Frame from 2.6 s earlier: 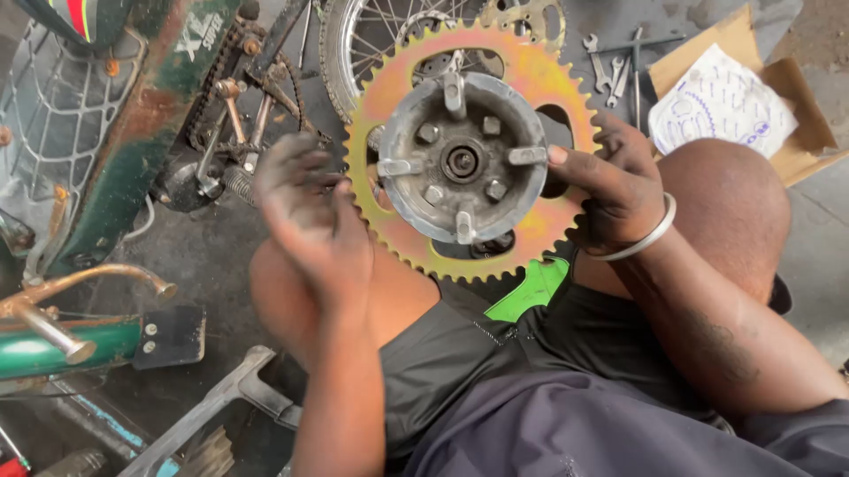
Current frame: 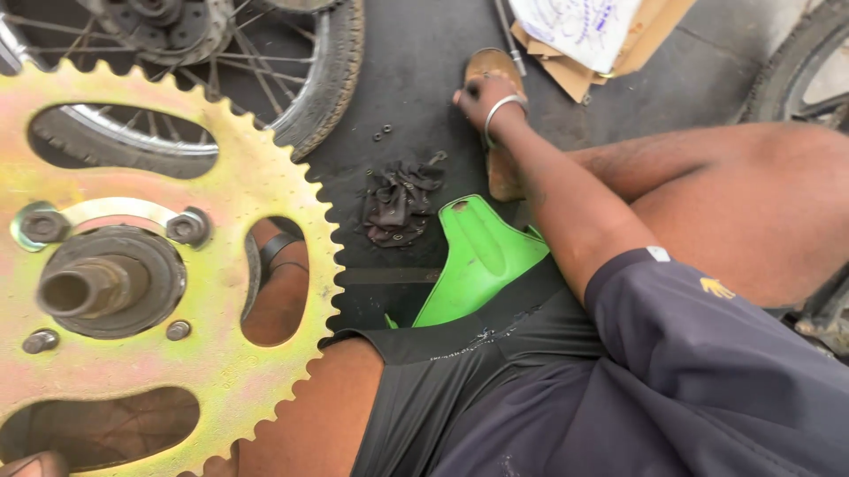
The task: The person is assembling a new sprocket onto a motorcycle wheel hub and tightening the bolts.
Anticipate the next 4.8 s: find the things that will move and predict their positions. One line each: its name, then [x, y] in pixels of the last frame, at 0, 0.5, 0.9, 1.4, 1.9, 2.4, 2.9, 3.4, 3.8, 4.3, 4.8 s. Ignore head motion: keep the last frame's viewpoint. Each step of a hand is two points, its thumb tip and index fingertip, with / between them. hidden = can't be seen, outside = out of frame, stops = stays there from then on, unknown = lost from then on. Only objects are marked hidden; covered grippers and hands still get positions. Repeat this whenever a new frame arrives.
gold sprocket with hub: hidden hidden hidden [193, 183] [237, 198] [229, 255] [257, 289] [311, 284] [314, 274] [299, 289] [315, 287]
curved gold lock plate: hidden hidden hidden hidden hidden [207, 301] [280, 364] [320, 343] [327, 357] [281, 352] [321, 328]
right hand: [455, 96]/[470, 88] [632, 29]/[643, 17] outside/[633, 8] outside unknown

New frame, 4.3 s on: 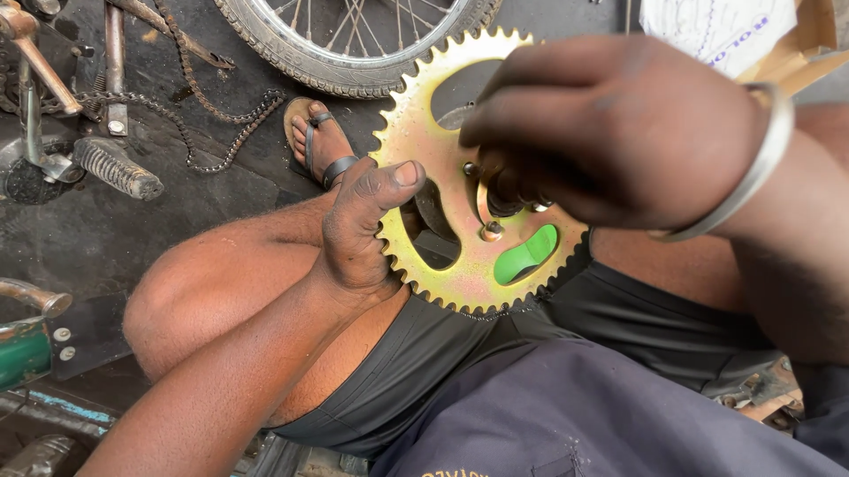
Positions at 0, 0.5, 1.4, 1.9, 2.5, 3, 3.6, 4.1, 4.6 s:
gold sprocket with hub: [483, 172] [492, 177] [420, 128] [153, 84] [334, 77] [364, 100] [362, 100] [361, 104] [371, 97]
curved gold lock plate: [483, 203] [494, 208] [418, 176] [137, 146] [344, 114] [372, 129] [376, 130] [379, 135] [391, 141]
dark steel nut: hidden hidden hidden hidden hidden [453, 54] [410, 84] [404, 89] hidden
left hand: [406, 174]/[448, 179] [422, 185]/[466, 165] [327, 166]/[366, 145] [251, 150]/[273, 121] [287, 133]/[302, 76] [337, 136]/[360, 116] [338, 133]/[362, 107] [344, 127]/[365, 109] [342, 129]/[359, 86]
right hand: [519, 184]/[483, 138] [530, 174]/[505, 151] unknown

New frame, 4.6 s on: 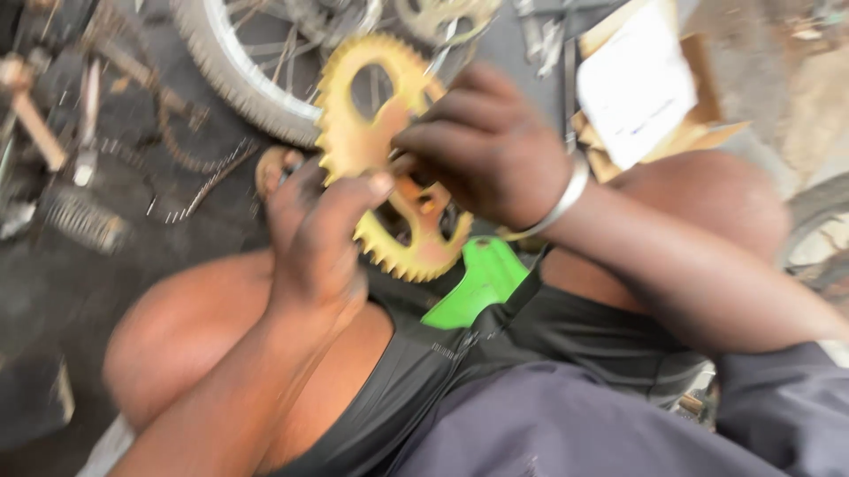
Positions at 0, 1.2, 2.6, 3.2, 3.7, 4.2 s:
gold sprocket with hub: [398, 156] hidden [406, 144] [412, 143] [418, 144] [415, 151]
curved gold lock plate: [414, 195] hidden [419, 178] [421, 179] [431, 182] [427, 186]
dark steel nut: hidden hidden [398, 135] [408, 143] [415, 143] [415, 145]
right hand: [408, 168]/[405, 140] [427, 152]/[433, 119] [403, 149]/[424, 126] [423, 161]/[417, 130] [422, 164]/[425, 131] [415, 158]/[425, 130]

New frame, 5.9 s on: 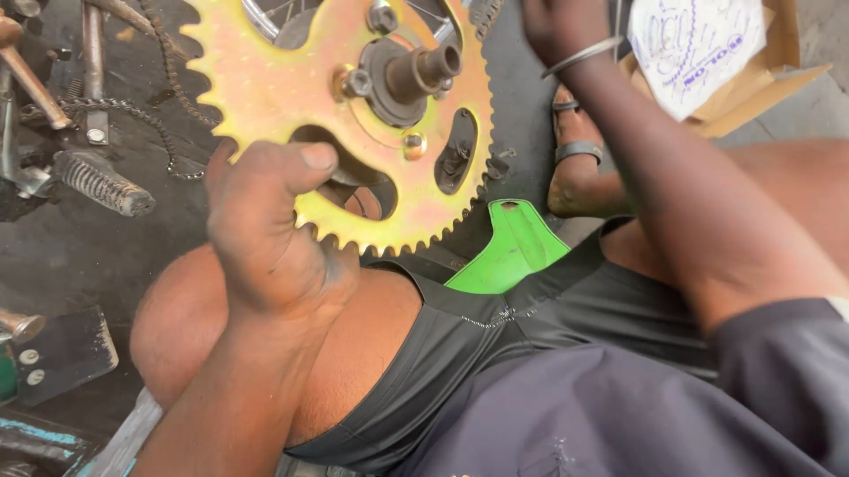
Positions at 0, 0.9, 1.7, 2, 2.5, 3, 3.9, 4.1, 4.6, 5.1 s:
gold sprocket with hub: [365, 86] [393, 63] [380, 89] [384, 90] [373, 96] [373, 92] [382, 96] [384, 95] [380, 97] [376, 108]
curved gold lock plate: [371, 129] [392, 110] [388, 115] [391, 111] [378, 112] [382, 109] [391, 110] [391, 109] [389, 107] [383, 115]
dark steel nut: [357, 83] [381, 59] [380, 70] [379, 68] [366, 72] [370, 68] [377, 68] [378, 67] [374, 65] [366, 75]
left hand: [312, 150]/[317, 152] [319, 114]/[351, 78] [334, 120]/[361, 105] [338, 118]/[359, 115] [329, 119]/[350, 112] [334, 120]/[346, 122] [345, 134]/[351, 125] [350, 129]/[357, 124] [344, 125]/[354, 120] [337, 129]/[349, 132]
right hand: [533, 1]/[538, 4] [547, 30]/outside [452, 136]/[449, 113] [452, 138]/[459, 103] [447, 136]/[430, 124] [450, 129]/[444, 109] [470, 125]/[452, 106] [469, 122]/[448, 110] [482, 115]/[451, 104] [476, 120]/[442, 109]

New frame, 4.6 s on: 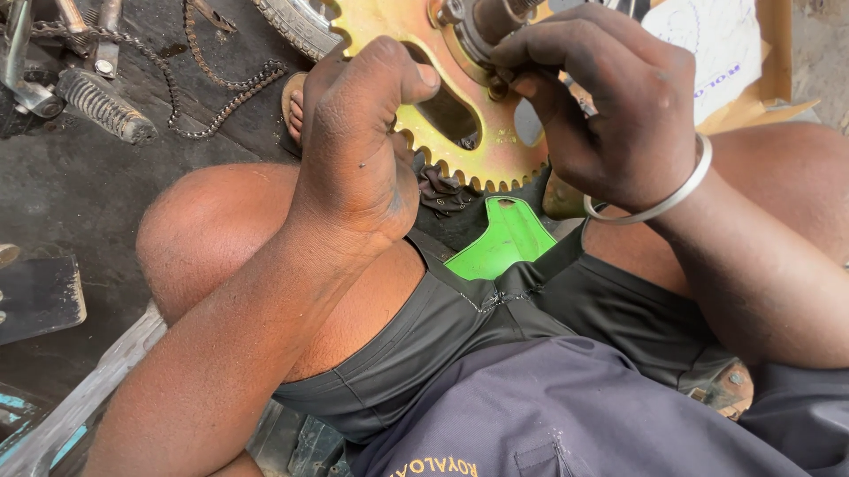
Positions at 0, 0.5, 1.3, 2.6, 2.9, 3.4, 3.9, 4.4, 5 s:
gold sprocket with hub: [451, 45] [446, 55] [441, 71] [438, 76] [451, 67] [459, 48] [459, 56] [448, 61] [441, 69]
curved gold lock plate: [458, 57] [451, 64] [448, 72] [442, 74] [449, 75] [457, 66] [460, 72] [453, 71] [449, 75]
dark steel nut: [452, 11] [443, 19] hidden hidden hidden [452, 19] [455, 25] [450, 28] [442, 34]
dark steel nut: [501, 80] [489, 83] [485, 87] hidden hidden hidden [520, 83] [491, 94] [486, 99]
left hand: [409, 69]/[420, 66] [402, 73]/[412, 77] [398, 69]/[409, 79] [398, 76]/[409, 89] [397, 81]/[410, 80] [411, 76]/[425, 58] [412, 82]/[429, 59] [408, 89]/[422, 77] [401, 90]/[401, 101]
right hand: [540, 82]/[520, 62] [534, 85]/[508, 67] [522, 93]/[504, 76] [486, 86]/[500, 89] [597, 37]/[576, 55] [624, 74]/[595, 85] [534, 92]/[527, 60] [497, 110]/[517, 74] [522, 102]/[505, 82]

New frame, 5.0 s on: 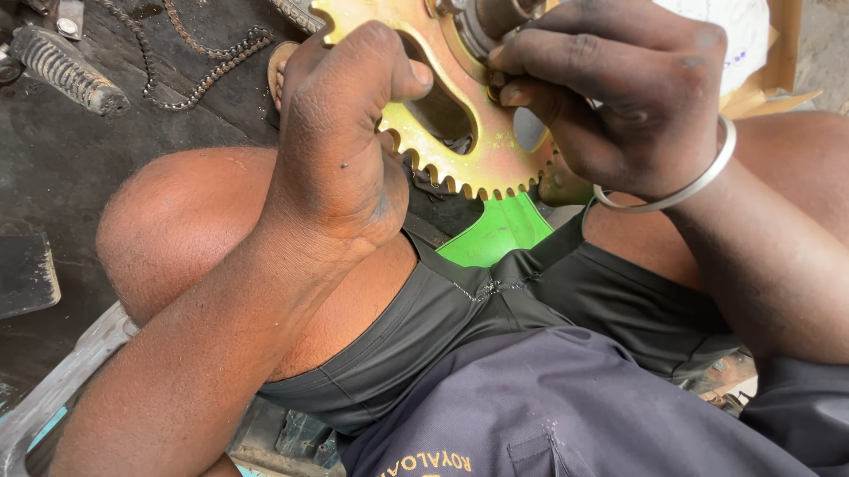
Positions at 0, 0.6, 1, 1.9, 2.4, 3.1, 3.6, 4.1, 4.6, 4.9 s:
gold sprocket with hub: [448, 44] [445, 48] [437, 44] [457, 43] [450, 46] [464, 52] [456, 39] [444, 48] [433, 52] [439, 53]
dark steel nut: [497, 80] [500, 61] [516, 62] [556, 63] [545, 77] [548, 95] [534, 88] hidden hidden hidden
left hand: [402, 67]/[403, 80] [401, 65]/[411, 65] [396, 63]/[409, 54] [408, 65]/[423, 44] [406, 65]/[419, 51] [414, 68]/[423, 63] [414, 70]/[436, 52] [425, 57]/[442, 55] [430, 63]/[443, 69] [433, 64]/[449, 69]
right hand: [537, 83]/[520, 61] [510, 76]/[532, 65] [515, 67]/[513, 53] [585, 68]/[570, 55] [562, 94]/[555, 76] [572, 94]/[553, 80] [561, 102]/[534, 67] [584, 68]/[551, 50] [579, 62]/[548, 44] [580, 60]/[548, 46]

